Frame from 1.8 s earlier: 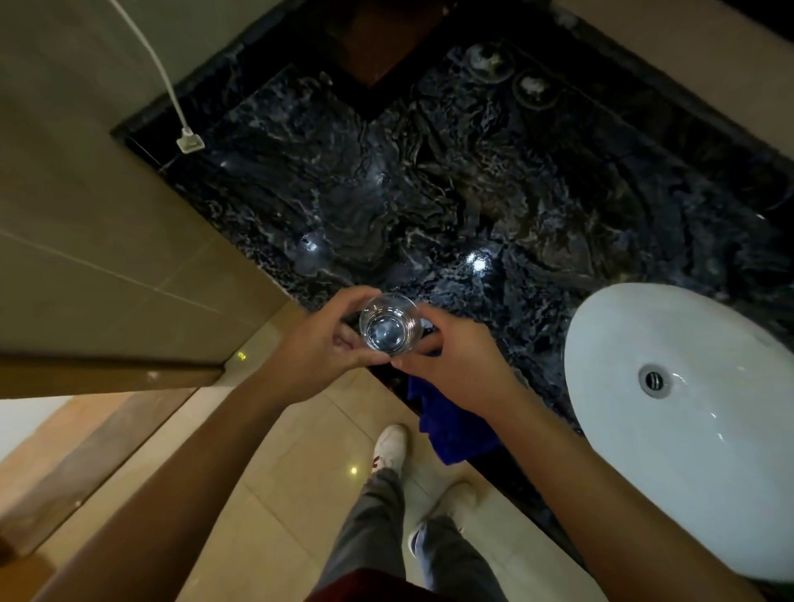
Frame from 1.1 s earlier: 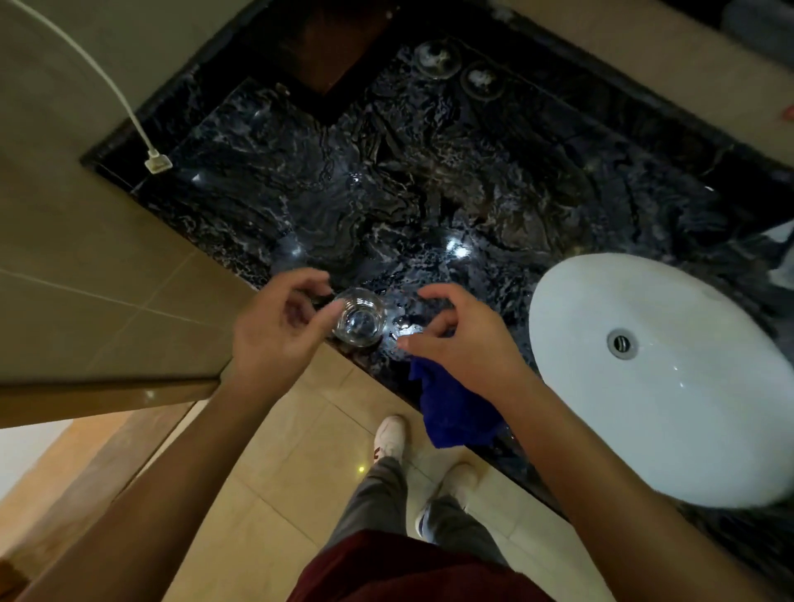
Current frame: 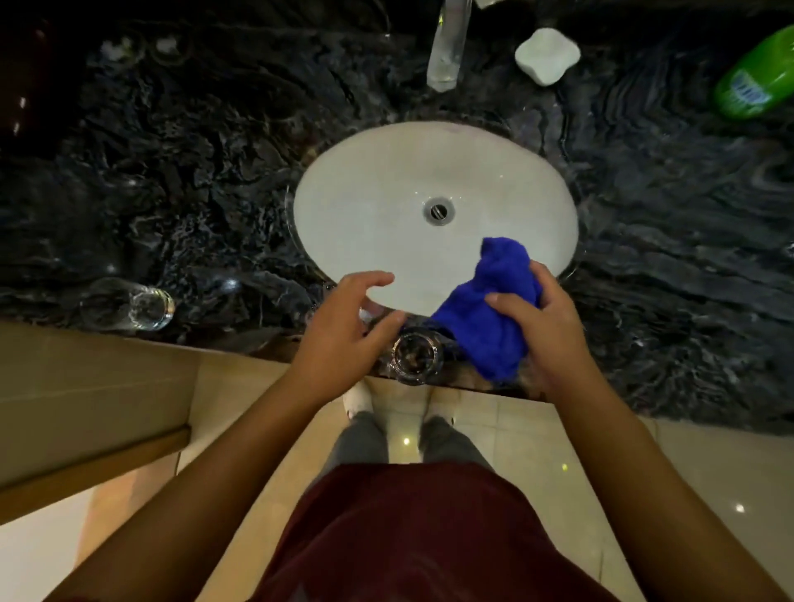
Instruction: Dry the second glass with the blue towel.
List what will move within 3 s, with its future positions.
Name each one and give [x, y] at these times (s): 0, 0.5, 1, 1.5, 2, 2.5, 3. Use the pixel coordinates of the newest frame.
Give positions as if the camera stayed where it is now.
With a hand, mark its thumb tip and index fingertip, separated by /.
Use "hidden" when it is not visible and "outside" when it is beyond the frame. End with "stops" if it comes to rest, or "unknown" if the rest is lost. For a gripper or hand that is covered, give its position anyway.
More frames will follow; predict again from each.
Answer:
clear drinking glass: [416, 356] [414, 348] [358, 204] [359, 185] [384, 163] [405, 152] [397, 149]
blue towel: [490, 310] [459, 335] [421, 193] [381, 148] [427, 149] [430, 121] [397, 118]
left hand: [397, 314]/[393, 278] [423, 384]/[410, 319] [371, 245]/[353, 179] [370, 184]/[370, 158] [363, 147]/[400, 159] [399, 153]/[392, 168] [361, 153]/[375, 147]
right hand: [487, 296]/[498, 264] [457, 306]/[451, 305] [436, 146]/[438, 140] [383, 137]/[391, 111] [438, 131]/[435, 114] [471, 85]/[448, 74] [437, 115]/[414, 98]

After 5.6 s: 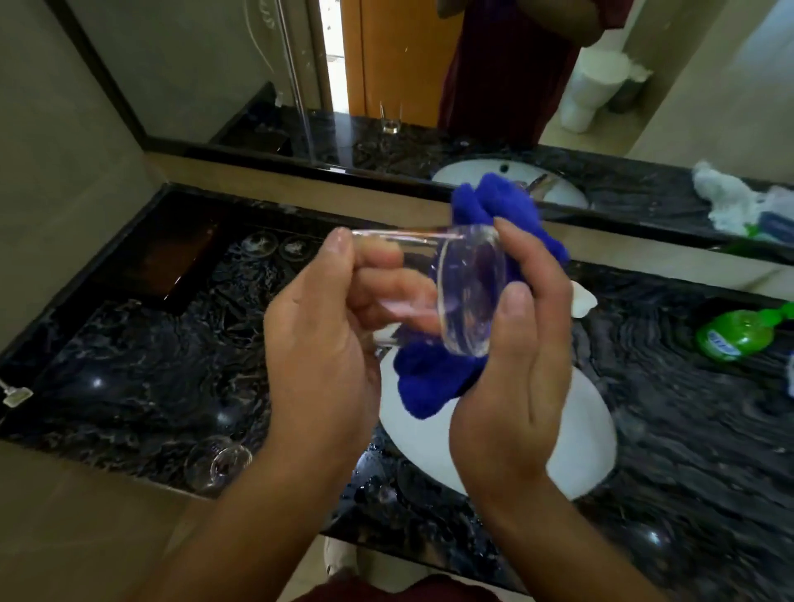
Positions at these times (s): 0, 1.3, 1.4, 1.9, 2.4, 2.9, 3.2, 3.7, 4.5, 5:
clear drinking glass: [424, 289] [480, 338] [428, 320] [452, 371] [420, 324] [389, 335] [370, 316] [387, 335] [412, 332] [434, 363]
blue towel: [471, 292] [525, 498] [562, 465] [466, 441] [459, 406] [468, 335] [433, 303] [404, 334] [447, 331] [457, 341]
left hand: [346, 239]/[414, 272] [439, 339]/[464, 350] [401, 323]/[422, 340] [454, 340]/[466, 343] [434, 352]/[419, 301] [401, 370]/[388, 284] [340, 286]/[384, 288] [380, 297]/[392, 304] [403, 311]/[411, 297] [429, 327]/[453, 334]
right hand: [512, 279]/[493, 228] [559, 331]/[416, 395] [596, 319]/[459, 390] [459, 429]/[440, 342] [430, 366]/[429, 307] [444, 310]/[413, 286] [466, 316]/[444, 258] [449, 344]/[422, 295] [516, 351]/[497, 300] [494, 317]/[526, 287]

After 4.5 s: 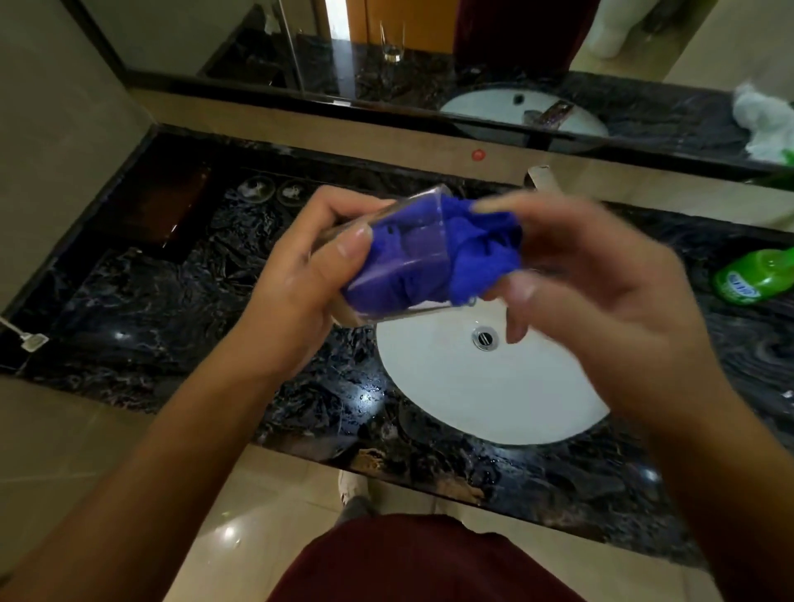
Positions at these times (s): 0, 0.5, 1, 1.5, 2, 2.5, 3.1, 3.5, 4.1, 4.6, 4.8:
clear drinking glass: [391, 257] [417, 291] [416, 279] [437, 311] [426, 279] [425, 297] [338, 316] [320, 371] [189, 352] [178, 338] [187, 350]
blue towel: [428, 254] [442, 268] [433, 268] [467, 322] [436, 284] [464, 296] [506, 311] [398, 393] [241, 362] [226, 335] [234, 344]
left hand: [376, 230]/[392, 222] [405, 248]/[441, 265] [398, 233]/[422, 256] [444, 299]/[449, 247] [410, 240]/[439, 251] [443, 356]/[425, 237] [347, 349]/[328, 277] [340, 412]/[303, 335] [182, 378]/[169, 322] [174, 365]/[164, 322] [188, 380]/[170, 335]
right hand: [503, 275]/[482, 218] [481, 241]/[518, 205] [480, 267]/[475, 228] [484, 304]/[521, 349] [485, 286]/[462, 225] [480, 240]/[499, 284] [537, 248]/[490, 261] [339, 397]/[328, 312] [195, 379]/[177, 311] [188, 353]/[171, 314] [199, 362]/[180, 325]

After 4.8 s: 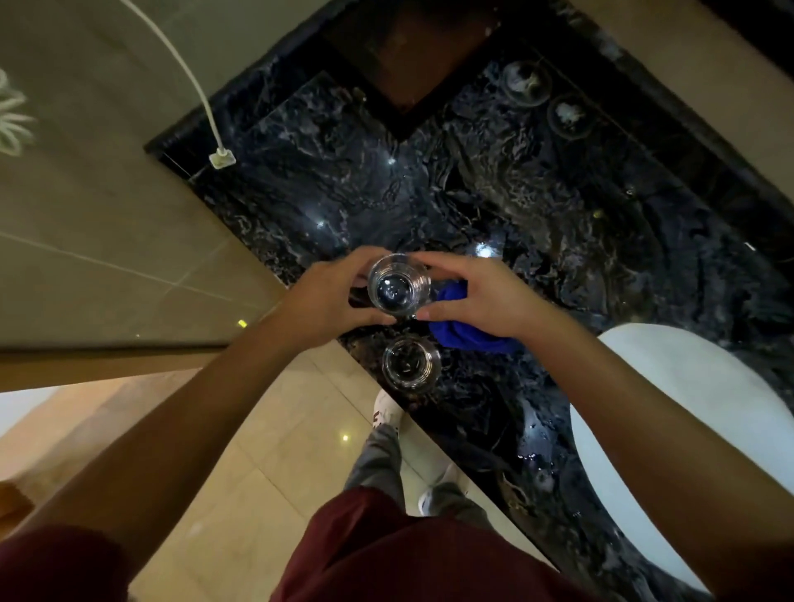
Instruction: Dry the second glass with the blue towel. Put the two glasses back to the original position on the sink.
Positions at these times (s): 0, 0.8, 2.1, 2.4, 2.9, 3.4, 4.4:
clear drinking glass: [398, 284] [366, 314] stops
blue towel: [466, 320] [441, 328] [627, 475] [656, 546] [655, 569] [637, 531] [612, 546]
left hand: [392, 328]/[391, 257] [365, 353]/[354, 289] [668, 423]/[650, 443] [719, 565]/[680, 489] [643, 568]/[650, 526] [589, 499]/[583, 498] [622, 543]/[603, 497]
right hand: [419, 319]/[409, 254] [397, 337]/[371, 283] [685, 491]/[661, 444] [725, 555]/[717, 561] outside [694, 600]/[697, 572] [651, 577]/[662, 540]

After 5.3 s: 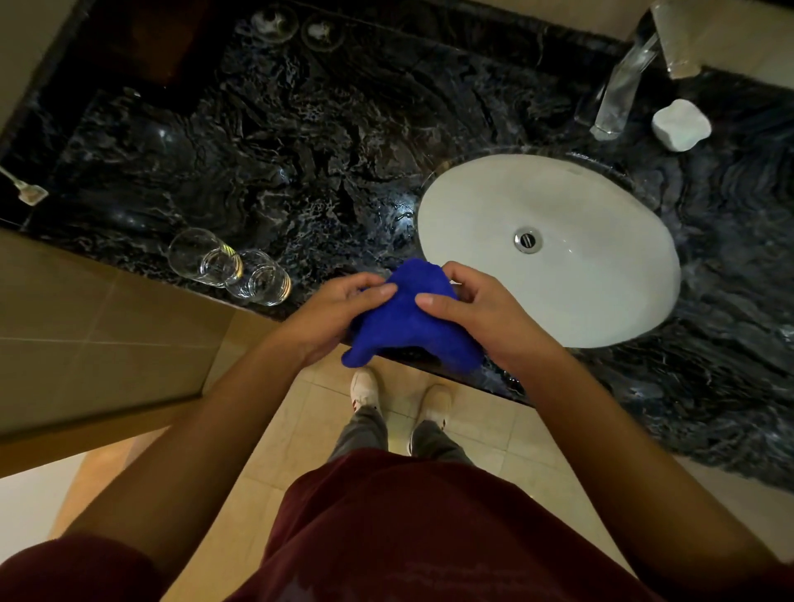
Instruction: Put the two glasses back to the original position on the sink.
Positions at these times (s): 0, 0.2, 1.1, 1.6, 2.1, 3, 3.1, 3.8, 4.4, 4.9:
clear drinking glass: [259, 278] [259, 278] [259, 278] [259, 278] [259, 278] [259, 278] [259, 278] [266, 276] [304, 186] [316, 69]
clear drinking glass: [205, 258] [205, 258] [205, 258] [205, 258] [205, 258] [205, 258] [205, 258] [193, 254] [184, 182] [188, 51]
left hand: [398, 286]/[400, 292] [361, 284]/[405, 298] [369, 296]/[352, 286] [393, 349]/[386, 300] [328, 305]/[327, 301] [216, 288]/[168, 224] [218, 284]/[178, 225] [211, 277]/[177, 229] [209, 207]/[166, 144] [211, 71]/[164, 9]
right hand: [415, 297]/[423, 293] [418, 278]/[413, 261] [451, 321]/[473, 286] [429, 347]/[445, 306] [427, 289]/[431, 281] [231, 305]/[251, 235] [232, 302]/[255, 240] [246, 299]/[270, 249] [276, 208]/[307, 152] [287, 78]/[324, 32]

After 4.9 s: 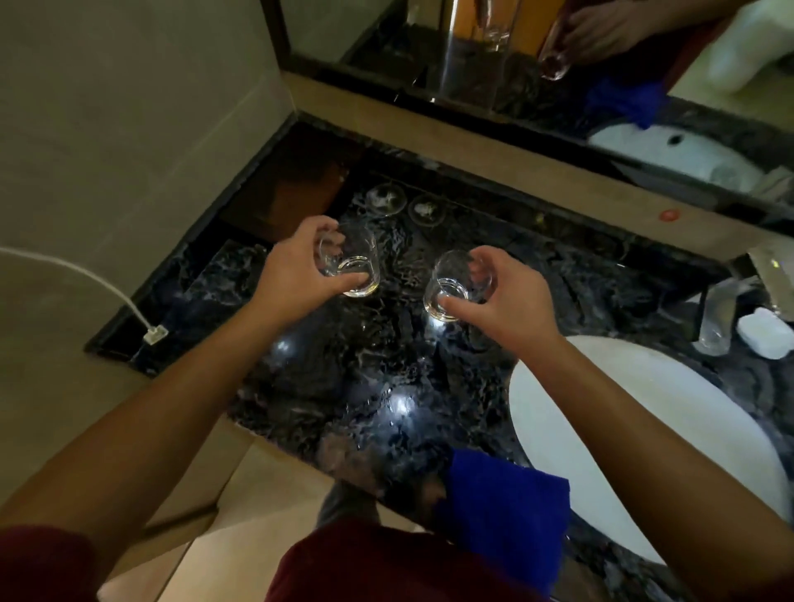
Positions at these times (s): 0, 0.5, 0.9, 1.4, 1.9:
clear drinking glass: [457, 285] [435, 194] [427, 187] [430, 194] [430, 195]
clear drinking glass: [349, 261] [376, 175] [383, 172] [385, 181] [383, 179]
left hand: [367, 281]/[336, 228] [385, 195]/[375, 151] [388, 189]/[380, 148] stops
right hand: [437, 298]/[467, 257] [414, 200]/[449, 168] [409, 190]/[444, 164] [413, 197]/[449, 171] [415, 198]/[451, 172]

